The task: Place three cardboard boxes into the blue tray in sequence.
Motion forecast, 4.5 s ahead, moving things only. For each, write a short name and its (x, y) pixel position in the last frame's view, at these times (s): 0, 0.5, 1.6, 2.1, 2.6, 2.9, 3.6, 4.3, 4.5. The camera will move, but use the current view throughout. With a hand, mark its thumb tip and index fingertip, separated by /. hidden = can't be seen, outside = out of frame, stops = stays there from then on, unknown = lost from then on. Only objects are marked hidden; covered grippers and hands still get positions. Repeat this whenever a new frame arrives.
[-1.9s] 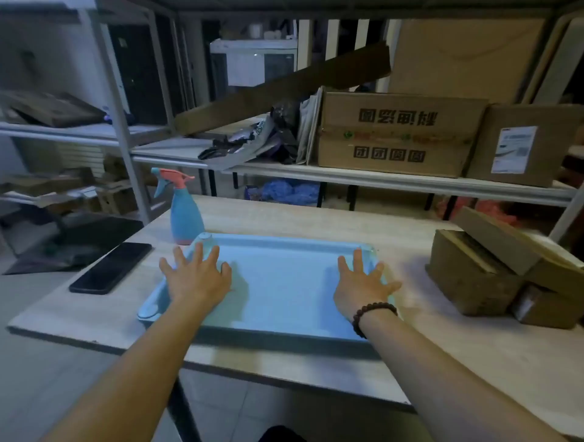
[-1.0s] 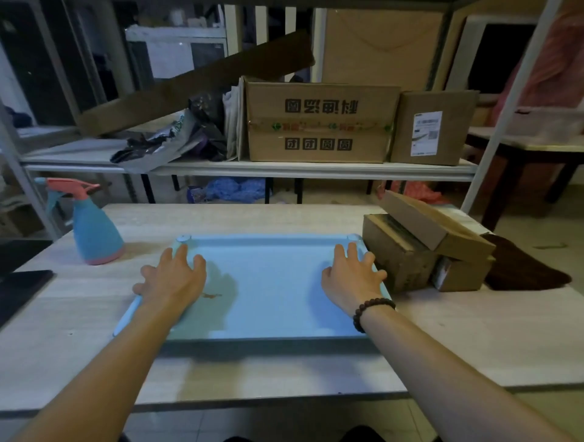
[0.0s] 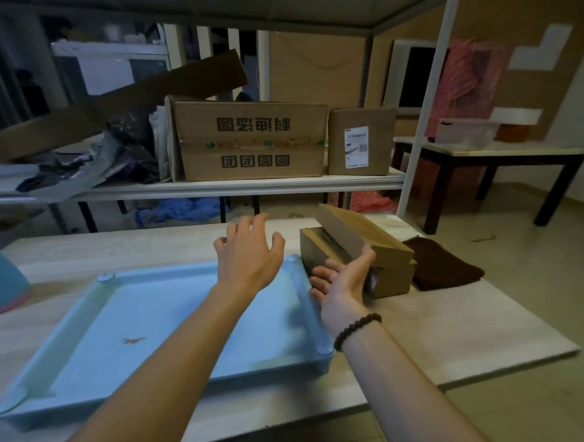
long flat cardboard box: (367, 237) (368, 232) (209, 248) (203, 229) (206, 237) (201, 254) (197, 240) (163, 236) (162, 221)
left hand: (275, 231)/(265, 215) (298, 225)/(292, 212) (181, 270)/(184, 249) (176, 264)/(176, 239) (155, 240)/(143, 222) (154, 240)/(162, 251) (99, 242)/(153, 261) (138, 237)/(151, 242) (135, 251)/(135, 222)
right hand: (363, 245)/(321, 261) (359, 238)/(339, 254) (233, 247)/(240, 242) (224, 223)/(232, 224) (232, 237)/(234, 238) (242, 231)/(230, 242) (237, 236)/(242, 246) (200, 283)/(180, 226) (221, 292)/(209, 226)

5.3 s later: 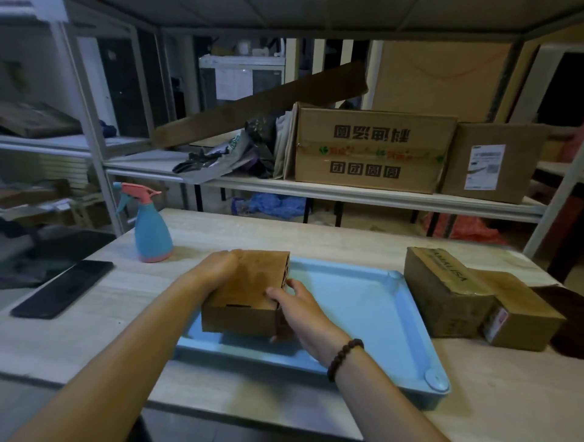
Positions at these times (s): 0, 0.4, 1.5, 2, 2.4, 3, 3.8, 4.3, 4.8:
long flat cardboard box: (248, 291) (239, 295) (224, 290) stops
taped cardboard box with black lettering: (445, 292) (445, 292) (436, 228) (364, 226) (364, 211) (353, 218) (338, 269) (327, 255) (346, 244)
left hand: (239, 250)/(240, 257) (255, 243)/(249, 226) (378, 256)/(361, 224) (351, 241)/(325, 221) (343, 231)/(333, 212) (338, 249)/(334, 214) (328, 229)/(336, 244) (306, 234)/(321, 259) (314, 217)/(311, 238)
right hand: (266, 287)/(275, 282) (246, 278)/(246, 299) (429, 230)/(469, 223) (407, 227)/(378, 230) (403, 220)/(373, 221) (385, 226)/(363, 226) (364, 242)/(339, 269) (370, 233)/(345, 249) (338, 257)/(366, 239)

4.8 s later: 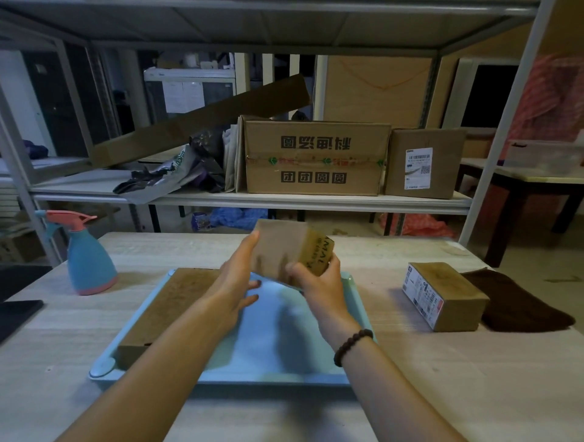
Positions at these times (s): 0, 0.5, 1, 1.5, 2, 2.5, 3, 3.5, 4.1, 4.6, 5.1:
taped cardboard box with black lettering: (291, 253) (281, 248) (283, 232) (275, 235) (259, 252) (249, 277) (251, 287) stops
small cardboard box with white label: (445, 296) (445, 296) (445, 296) (445, 296) (445, 296) (445, 296) (445, 296) (445, 296) (439, 285) (386, 235) (327, 228)
left hand: (256, 231)/(259, 250) (285, 242)/(265, 255) (269, 242)/(269, 227) (259, 251)/(255, 223) (239, 252)/(250, 246) (248, 268)/(245, 254) (246, 260)/(231, 245) (244, 258)/(232, 242) (337, 272)/(345, 245) (371, 255)/(318, 234) (314, 242)/(308, 216)
right hand: (285, 267)/(312, 246) (296, 273)/(307, 254) (281, 287)/(317, 240) (313, 272)/(296, 243) (292, 259)/(266, 261) (270, 272)/(260, 277) (266, 271)/(271, 299) (283, 292)/(275, 285) (418, 295)/(456, 275) (364, 264)/(424, 226) (350, 268)/(363, 233)

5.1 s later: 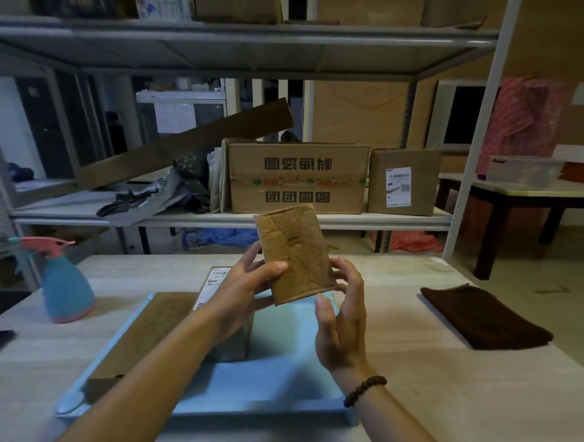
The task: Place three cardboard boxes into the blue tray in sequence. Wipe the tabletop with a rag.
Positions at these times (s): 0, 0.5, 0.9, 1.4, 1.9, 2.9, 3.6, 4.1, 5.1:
small cardboard box with white label: (295, 254) (285, 263) (298, 263) (279, 255) (298, 267) (300, 267) (277, 259) (224, 273) (235, 275)
left hand: (286, 266)/(282, 239) (301, 279)/(280, 255) (292, 266)/(261, 239) (275, 242)/(263, 244) (247, 227)/(281, 269) (270, 256)/(288, 266) (260, 252)/(266, 249) (195, 250)/(205, 282) (378, 307)/(382, 273)
right hand: (321, 292)/(334, 257) (270, 296)/(320, 250) (315, 275)/(303, 266) (336, 268)/(299, 276) (290, 283)/(302, 259) (324, 270)/(299, 267) (299, 257)/(290, 244) (251, 247)/(230, 263) (374, 295)/(373, 282)

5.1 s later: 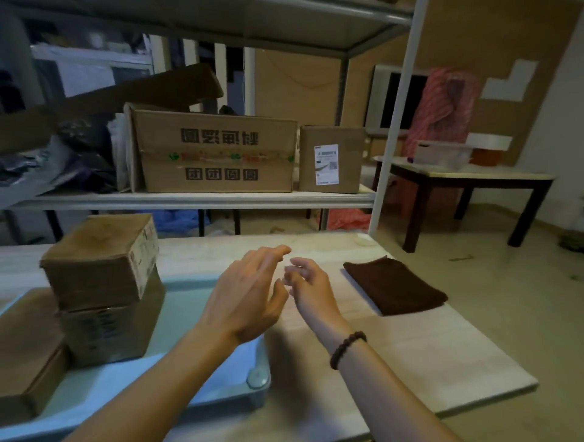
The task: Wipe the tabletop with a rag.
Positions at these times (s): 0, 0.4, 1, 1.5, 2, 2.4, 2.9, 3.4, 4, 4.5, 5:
dark brown rag: (394, 286) (394, 286) (400, 284) (383, 282) (366, 287) (321, 299) (397, 297) (332, 309) (317, 326) (419, 337) (422, 332)
left hand: (285, 285)/(290, 249) (301, 280)/(304, 245) (287, 304)/(283, 272) (286, 309)/(283, 278) (282, 308)/(280, 280) (284, 305)/(280, 278) (282, 303)/(278, 275) (282, 303)/(278, 274) (283, 298)/(275, 267) (281, 302)/(277, 273) (279, 296)/(277, 274)
right hand: (290, 273)/(290, 260) (314, 270)/(316, 257) (355, 271)/(365, 271) (351, 274)/(357, 277) (338, 287)/(343, 278) (297, 304)/(297, 291) (372, 295)/(379, 290) (322, 319)/(316, 305) (295, 337)/(291, 323) (388, 333)/(387, 334) (402, 342)/(395, 337)

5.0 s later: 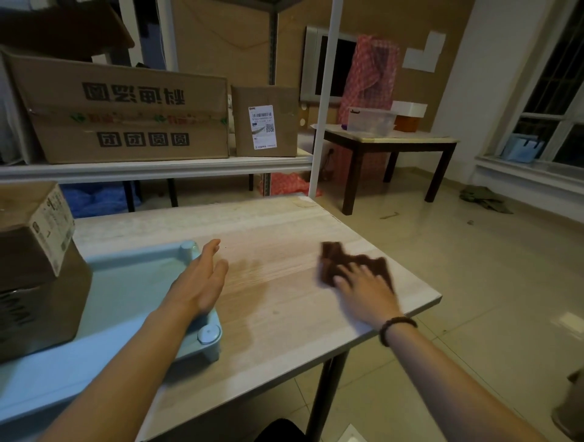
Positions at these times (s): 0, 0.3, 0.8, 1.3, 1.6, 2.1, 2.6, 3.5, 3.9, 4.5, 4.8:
dark brown rag: (356, 272) (321, 279) (296, 255) (284, 250) (285, 231) (281, 240) (290, 126) (285, 285) (259, 280) (252, 271) (356, 257)
left hand: (223, 257)/(219, 237) (226, 258)/(223, 238) (254, 208)/(252, 210) (268, 223)/(255, 207) (263, 210)/(237, 184) (264, 171)/(258, 158) (264, 84)/(250, 59) (231, 267)/(214, 234) (229, 260)/(208, 234) (226, 256)/(212, 234) (225, 256)/(213, 236)
right hand: (340, 283)/(335, 280) (298, 286)/(297, 280) (314, 217)/(291, 236) (293, 198)/(280, 207) (305, 165)/(291, 170) (324, 152)/(318, 151) (338, 61)/(331, 51) (279, 245)/(285, 232) (223, 275)/(223, 260) (220, 267)/(215, 258) (335, 243)/(343, 248)

